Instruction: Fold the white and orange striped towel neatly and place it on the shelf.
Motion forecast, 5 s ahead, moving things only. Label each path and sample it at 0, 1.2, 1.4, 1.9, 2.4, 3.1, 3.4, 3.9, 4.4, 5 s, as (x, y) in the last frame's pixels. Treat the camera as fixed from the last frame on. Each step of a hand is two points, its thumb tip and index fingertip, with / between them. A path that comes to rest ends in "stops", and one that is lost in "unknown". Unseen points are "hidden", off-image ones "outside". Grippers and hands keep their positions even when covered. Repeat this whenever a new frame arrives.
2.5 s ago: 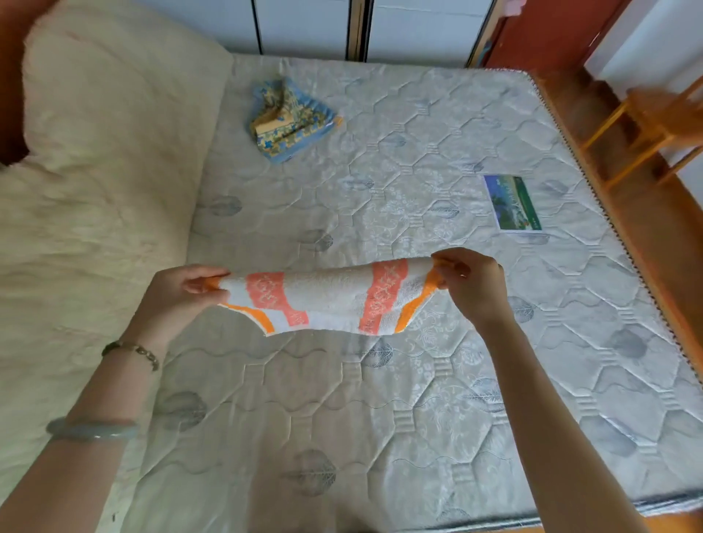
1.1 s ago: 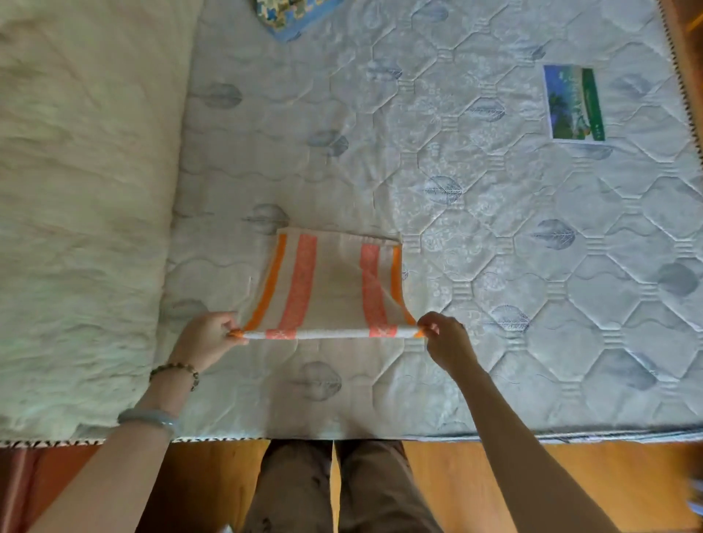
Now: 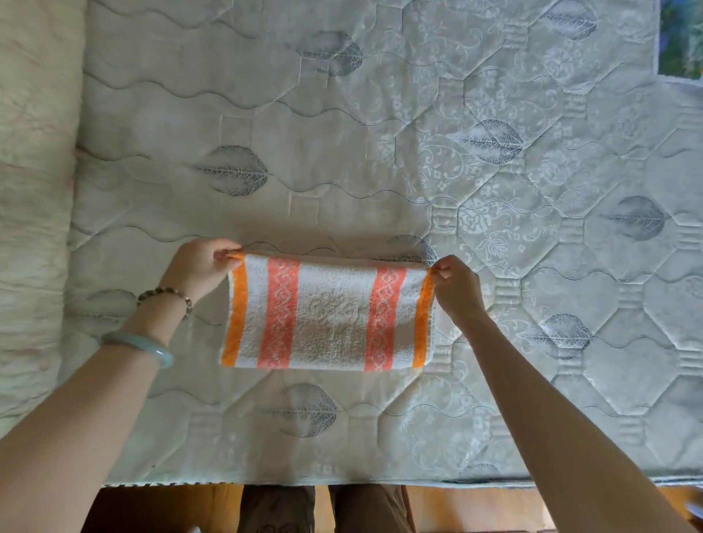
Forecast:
white and orange striped towel: (330, 313) (323, 326) (324, 329) (319, 272) (318, 287) (318, 350) (332, 304) stops
left hand: (239, 260)/(242, 250) (239, 289)/(242, 272) (240, 303)/(232, 293) (180, 270)/(177, 261) (145, 250)/(149, 243) (217, 294)/(211, 288) (238, 263)/(211, 248) (299, 316)/(287, 278) (253, 285)/(238, 285) (252, 294)/(239, 297)
right hand: (439, 275)/(433, 270) (414, 277)/(406, 265) (412, 283)/(407, 274) (459, 261)/(455, 249) (484, 246)/(482, 241) (442, 314)/(441, 311) (440, 262)/(447, 244) (324, 312)/(330, 278) (351, 301)/(366, 271) (307, 352)/(325, 322)

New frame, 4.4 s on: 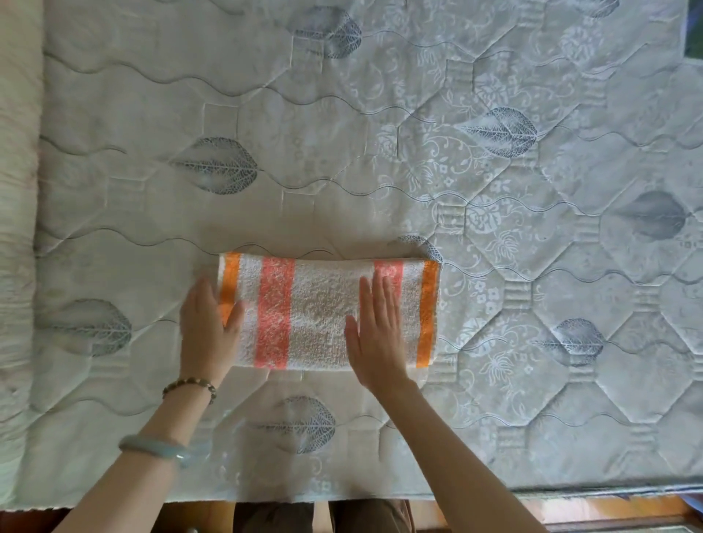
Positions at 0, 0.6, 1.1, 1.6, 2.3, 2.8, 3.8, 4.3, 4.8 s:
white and orange striped towel: (326, 312) (328, 316) (383, 312) (382, 315) (387, 313) (388, 315) (592, 488) hidden hidden
left hand: (243, 293)/(226, 292) (241, 304)/(227, 307) (397, 328)/(377, 307) (370, 373)/(363, 297) (382, 360)/(375, 277) (384, 348)/(363, 273) outside/(521, 373) unknown
right hand: (350, 311)/(366, 277) (303, 368)/(322, 332) (411, 320)/(388, 312) (416, 315)/(415, 303) (393, 299)/(389, 274) (409, 310)/(422, 270) (638, 523)/(640, 458) unknown

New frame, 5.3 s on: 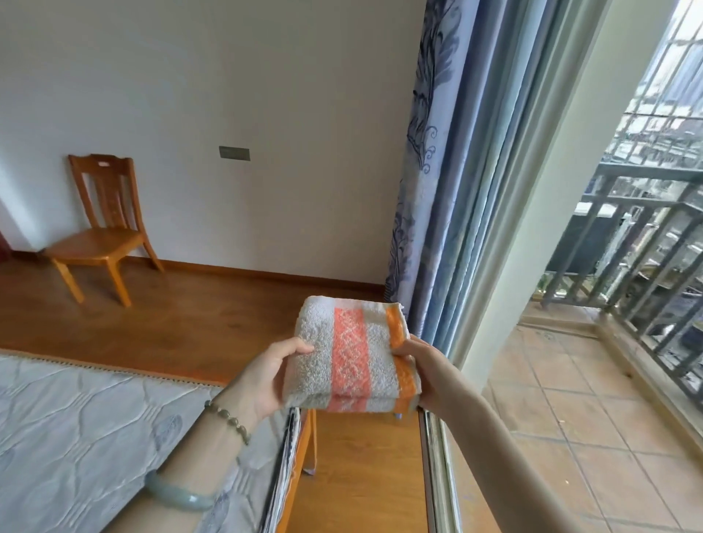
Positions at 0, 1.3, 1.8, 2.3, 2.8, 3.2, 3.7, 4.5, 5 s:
white and orange striped towel: (353, 354) (274, 189) (188, 181) (114, 174) (38, 165) outside outside outside outside
left hand: (320, 350)/(324, 344) (271, 184)/(258, 183) unknown
right hand: (387, 353)/(382, 342) (288, 173)/(276, 178) unknown

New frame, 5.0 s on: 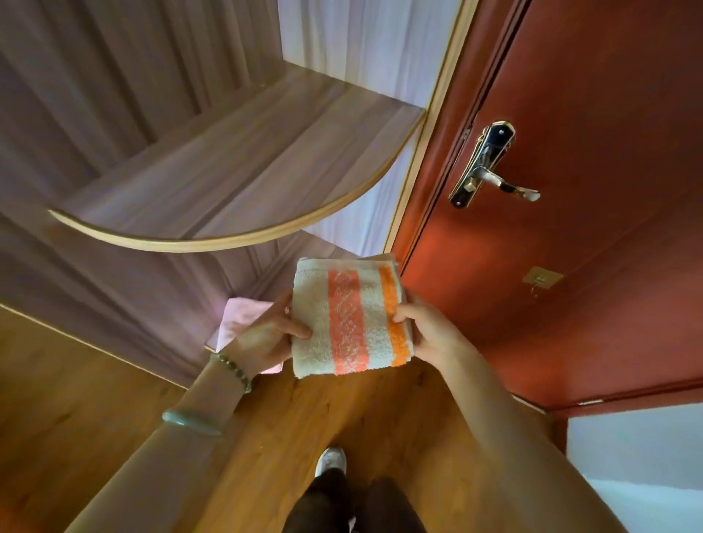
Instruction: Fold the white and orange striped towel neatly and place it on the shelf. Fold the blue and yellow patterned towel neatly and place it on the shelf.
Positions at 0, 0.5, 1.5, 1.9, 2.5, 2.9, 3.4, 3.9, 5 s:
white and orange striped towel: (349, 315) (335, 307) (298, 278) (299, 272) (299, 272) (299, 272) (299, 272) (299, 272) hidden
left hand: (312, 341)/(329, 290) (319, 329)/(309, 296) (307, 289)/(293, 271) (304, 287)/(283, 267) (229, 377)/(147, 361) outside unknown
right hand: (387, 324)/(378, 290) (361, 299)/(350, 282) (309, 284)/(300, 270) (310, 281)/(302, 260) (253, 361)/(200, 324) (93, 514)/outside outside outside outside

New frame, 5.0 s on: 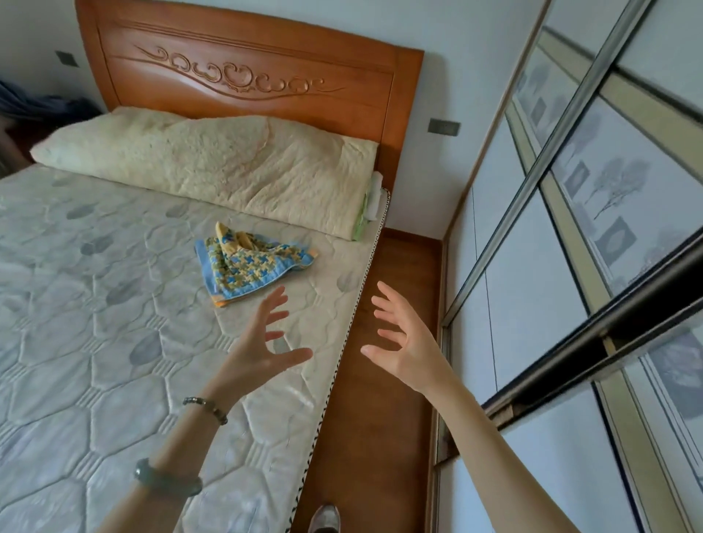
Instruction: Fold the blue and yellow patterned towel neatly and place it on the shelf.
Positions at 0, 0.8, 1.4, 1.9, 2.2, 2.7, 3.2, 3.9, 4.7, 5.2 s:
blue and yellow patterned towel: (246, 263) (246, 263) (246, 263) (246, 263) (246, 263) (249, 262) (239, 223) (209, 218) (256, 272) (261, 284)
left hand: (314, 356)/(287, 284) (338, 222)/(309, 195) (286, 237)/(262, 215) (250, 293)/(238, 279) (230, 312)/(224, 299) (220, 299)/(218, 293) (177, 264)/(175, 256) (121, 238)/(115, 237) (251, 341)/(255, 338) (228, 341)/(228, 337)
right hand: (360, 348)/(378, 284) (374, 203)/(369, 169) (325, 203)/(313, 183) (313, 242)/(303, 240) (316, 266)/(305, 260) (312, 254)/(303, 254) (289, 184)/(281, 186) (236, 143)/(227, 146) (317, 234)/(316, 238) (295, 234)/(295, 238)

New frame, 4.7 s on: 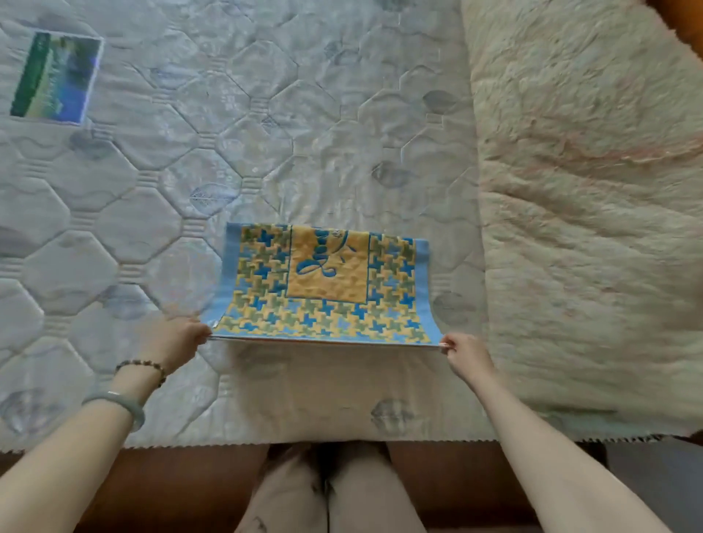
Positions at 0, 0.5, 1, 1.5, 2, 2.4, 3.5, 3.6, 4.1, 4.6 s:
blue and yellow patterned towel: (326, 286) (323, 292) (325, 281) (323, 275) (322, 281) (323, 278) (351, 268) (354, 272) (361, 280) (360, 283)
left hand: (191, 340)/(201, 341) (204, 300)/(213, 297) (223, 253)/(233, 244) (307, 275)/(307, 247) (271, 275)/(254, 257) (239, 276)/(219, 259) (325, 275)/(321, 255) (347, 286)/(345, 278) (325, 307)/(311, 255) (307, 321)/(302, 258)
right hand: (449, 353)/(439, 353) (442, 307)/(436, 308) (433, 259)/(436, 262) (344, 274)/(344, 249) (392, 276)/(404, 258) (349, 274)/(361, 249) (327, 263)/(314, 265) (333, 273)/(330, 274) (344, 279)/(355, 255) (323, 292)/(332, 266)

